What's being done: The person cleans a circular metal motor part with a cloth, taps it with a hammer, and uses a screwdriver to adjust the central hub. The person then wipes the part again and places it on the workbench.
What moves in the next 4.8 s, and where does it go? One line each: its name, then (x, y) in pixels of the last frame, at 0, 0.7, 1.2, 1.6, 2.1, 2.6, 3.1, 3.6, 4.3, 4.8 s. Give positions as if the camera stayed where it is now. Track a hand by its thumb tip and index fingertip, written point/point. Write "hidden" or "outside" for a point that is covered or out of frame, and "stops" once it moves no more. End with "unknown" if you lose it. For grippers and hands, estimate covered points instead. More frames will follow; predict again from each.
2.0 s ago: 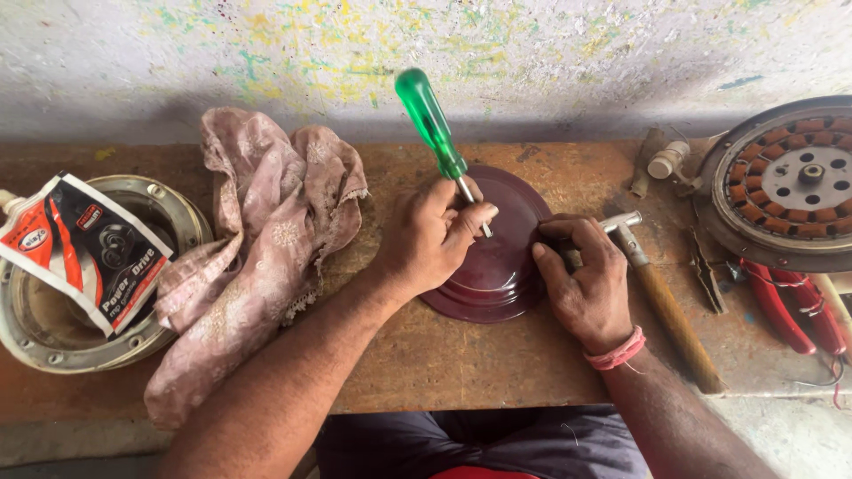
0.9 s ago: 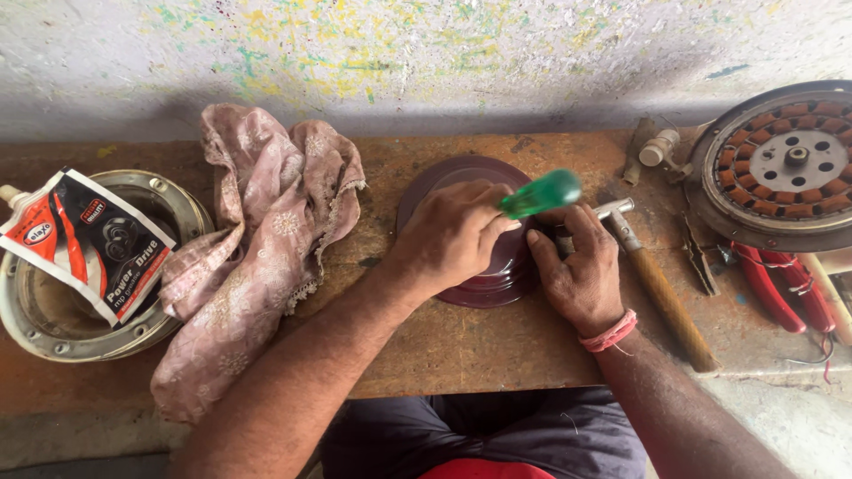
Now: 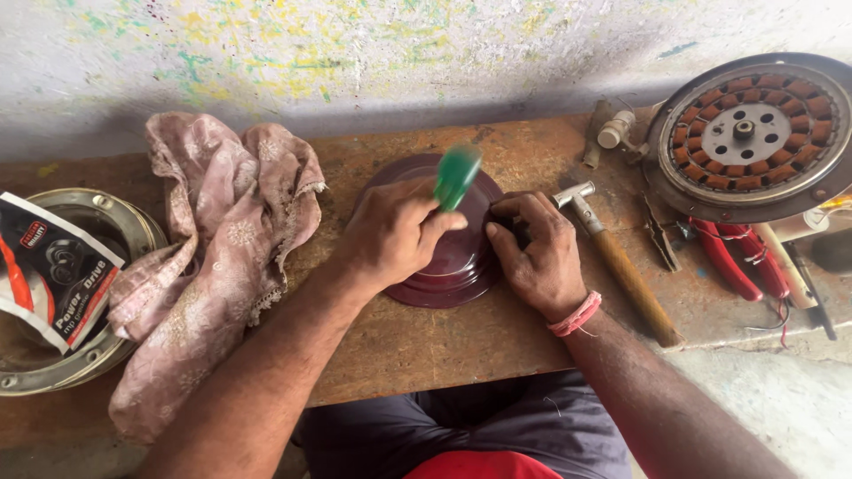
green-handled screwdriver: (453, 184) (320, 138) (408, 175) (427, 147) (409, 173) (415, 180) (413, 166) (425, 158) (400, 175) (368, 127)
left hand: (464, 217)/(446, 211) (414, 171)/(415, 169) (447, 217)/(437, 213) (449, 207)/(438, 204) (443, 215)/(437, 216) (445, 214)/(434, 223) (448, 213)/(438, 215) (444, 212)/(435, 214) (442, 212)/(435, 213) (413, 182)/(409, 188)
right hand: (491, 227)/(496, 209) (489, 228)/(491, 213) (492, 229)/(494, 217) (492, 229)/(494, 217) (490, 228)/(492, 216) (487, 228)/(491, 216) (488, 227)/(492, 216) (488, 226)/(492, 215) (438, 291)/(461, 196) (439, 292)/(460, 198)

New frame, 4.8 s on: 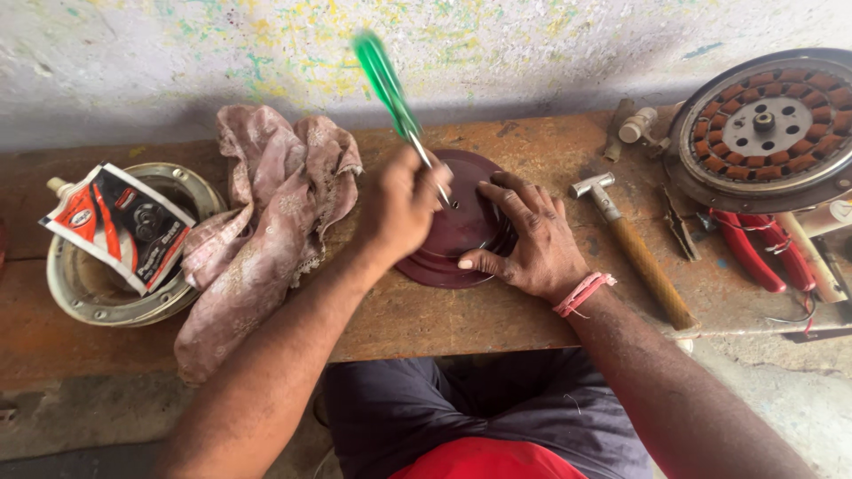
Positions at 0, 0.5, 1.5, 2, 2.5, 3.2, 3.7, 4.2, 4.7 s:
green-handled screwdriver: (403, 120) (542, 205) (563, 219) stops
maroon round metal motor cover: (453, 218) (449, 211) (449, 211) (476, 219) (464, 217) (473, 212) (465, 219) stops
pink patterned cloth: (274, 226) (274, 226) (254, 213) (346, 213) (347, 200) (339, 218) stops
left hand: (441, 169)/(438, 175) (504, 249)/(484, 251) (333, 172)/(325, 147) (456, 224)/(465, 184) (411, 214)/(447, 213) (450, 234)/(459, 192) (432, 205)/(446, 174) (453, 242)/(472, 197) (446, 224)/(461, 193)
right hand: (461, 270)/(484, 185) (510, 248)/(502, 195) (544, 217)/(529, 193) (473, 251)/(491, 186) (460, 263)/(493, 187) (461, 264)/(494, 186) (459, 266)/(494, 184) (462, 262)/(493, 183) (465, 261)/(497, 184)

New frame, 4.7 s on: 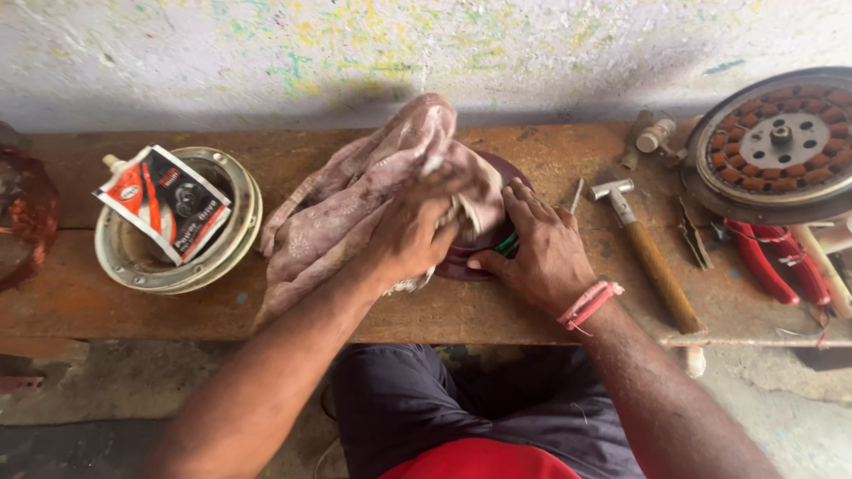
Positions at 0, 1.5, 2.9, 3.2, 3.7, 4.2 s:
maroon round metal motor cover: (485, 222) (481, 214) (468, 200) (450, 202) stops
pink patterned cloth: (362, 202) (347, 205) (291, 201) stops
left hand: (461, 224)/(478, 195) (445, 240)/(437, 193) (460, 121)/(437, 149) (424, 140)/(420, 141) (404, 149)/(410, 161) (395, 157)/(402, 165)
right hand: (478, 260)/(513, 188) (475, 262)/(512, 189) (460, 279)/(501, 224) (467, 292)/(503, 229) (384, 309)/(409, 208) (408, 310)/(443, 219)

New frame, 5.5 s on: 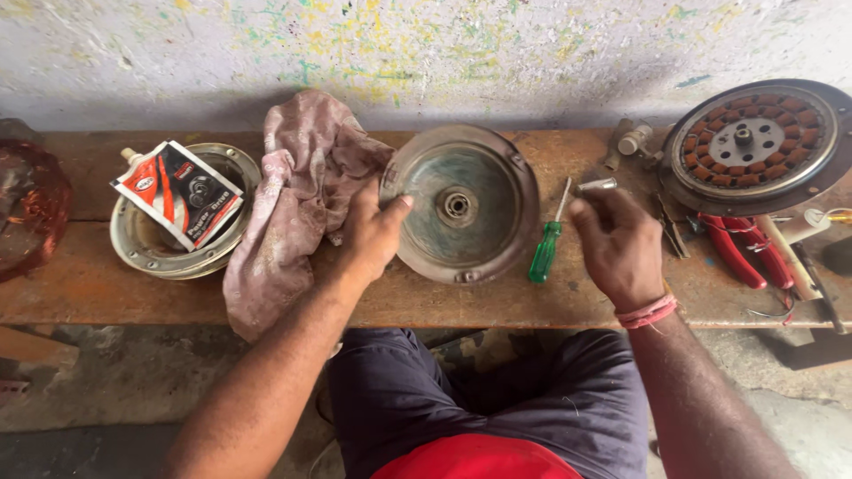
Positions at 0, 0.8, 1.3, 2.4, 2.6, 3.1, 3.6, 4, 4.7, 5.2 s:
maroon round metal motor cover: (459, 205) (473, 204) (478, 200) (481, 209) (482, 208) (483, 204) stops
left hand: (410, 200)/(412, 182) (436, 190)/(407, 159) (437, 184)/(417, 158) (439, 212)/(413, 173) (436, 206)/(411, 167) (435, 193)/(418, 168) (439, 192)/(420, 171) (443, 190)/(426, 167) (440, 197)/(427, 176) (440, 196)/(425, 175)
right hand: (561, 215)/(569, 194) (572, 257)/(563, 246) (563, 253)/(569, 238) (555, 273)/(564, 260) (557, 270)/(567, 259) (558, 260)/(565, 250) (560, 256)/(567, 246) (565, 256)/(572, 247) (572, 262)/(578, 247) (573, 261)/(578, 248)

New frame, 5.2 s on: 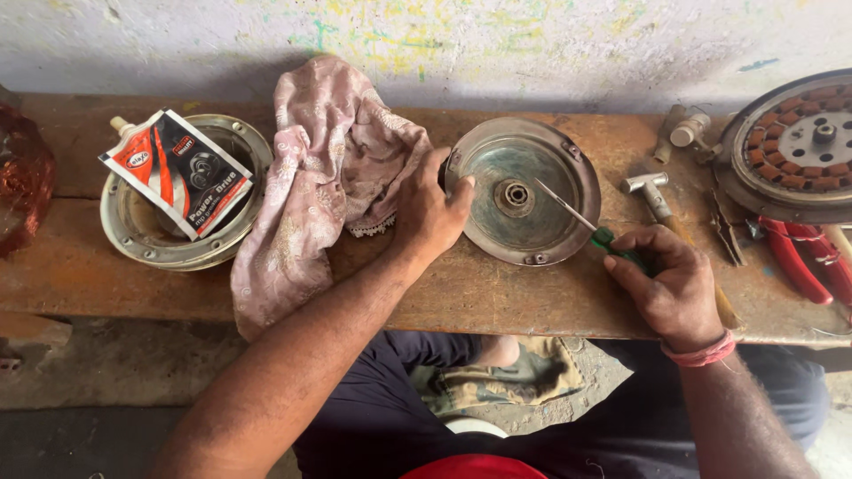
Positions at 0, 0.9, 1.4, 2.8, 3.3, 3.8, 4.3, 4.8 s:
green-handled screwdriver: (599, 236) (599, 231) (602, 233) (626, 187) (600, 172) (635, 172) (605, 157) (584, 148)
maroon round metal motor cover: (519, 192) (522, 191) (522, 193) (531, 205) (538, 208) (540, 203) (540, 209) (538, 213)
left hand: (467, 183)/(448, 158) (470, 183)/(452, 153) (471, 183)/(450, 154) (492, 161)/(485, 123) (496, 172)/(495, 149) (493, 171)/(499, 134) (501, 170)/(501, 148) (498, 174)/(497, 151)
right hand: (612, 261)/(618, 247) (610, 257)/(618, 245) (617, 255)/(622, 237) (634, 205)/(628, 180) (606, 179)/(603, 165) (650, 183)/(643, 162) (618, 156)/(611, 152) (605, 145)/(596, 141)

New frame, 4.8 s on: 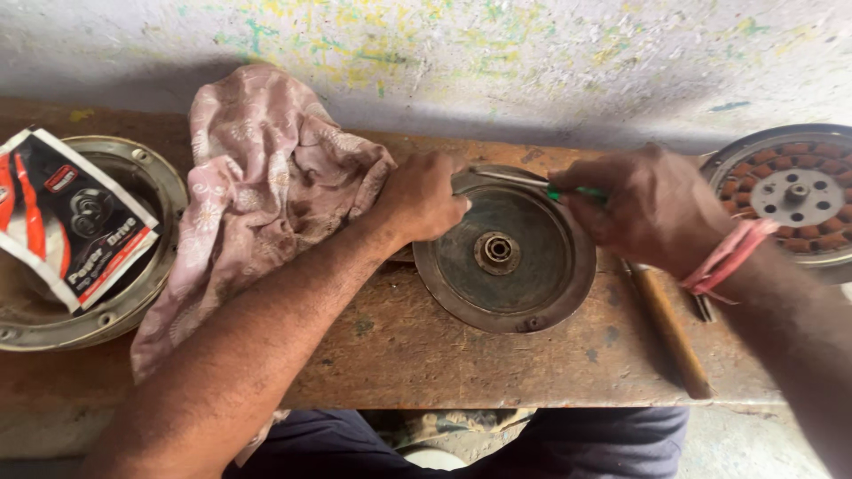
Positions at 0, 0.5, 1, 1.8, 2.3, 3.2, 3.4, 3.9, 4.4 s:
green-handled screwdriver: (555, 190) (603, 180) (610, 180) (620, 182) (564, 179) (636, 271) (644, 271) (620, 281) (596, 278)
maroon round metal motor cover: (502, 249) (500, 254) (501, 255) (500, 254) (500, 257) (492, 253) (504, 217) (508, 185) (497, 232)
left hand: (462, 206)/(460, 178) (463, 206)/(465, 186) (469, 203)/(472, 171) (472, 200)/(478, 164) (475, 204)/(479, 169) (456, 203)/(459, 166) (488, 164)/(483, 148) (455, 144)/(449, 132) (450, 202)/(428, 161)
right hand: (578, 191)/(567, 182) (608, 186)/(599, 184) (603, 186)/(598, 176) (617, 195)/(612, 178) (568, 193)/(559, 183) (645, 291)/(653, 263) (649, 295)/(669, 265) (630, 298)/(634, 272) (603, 290)/(610, 278)

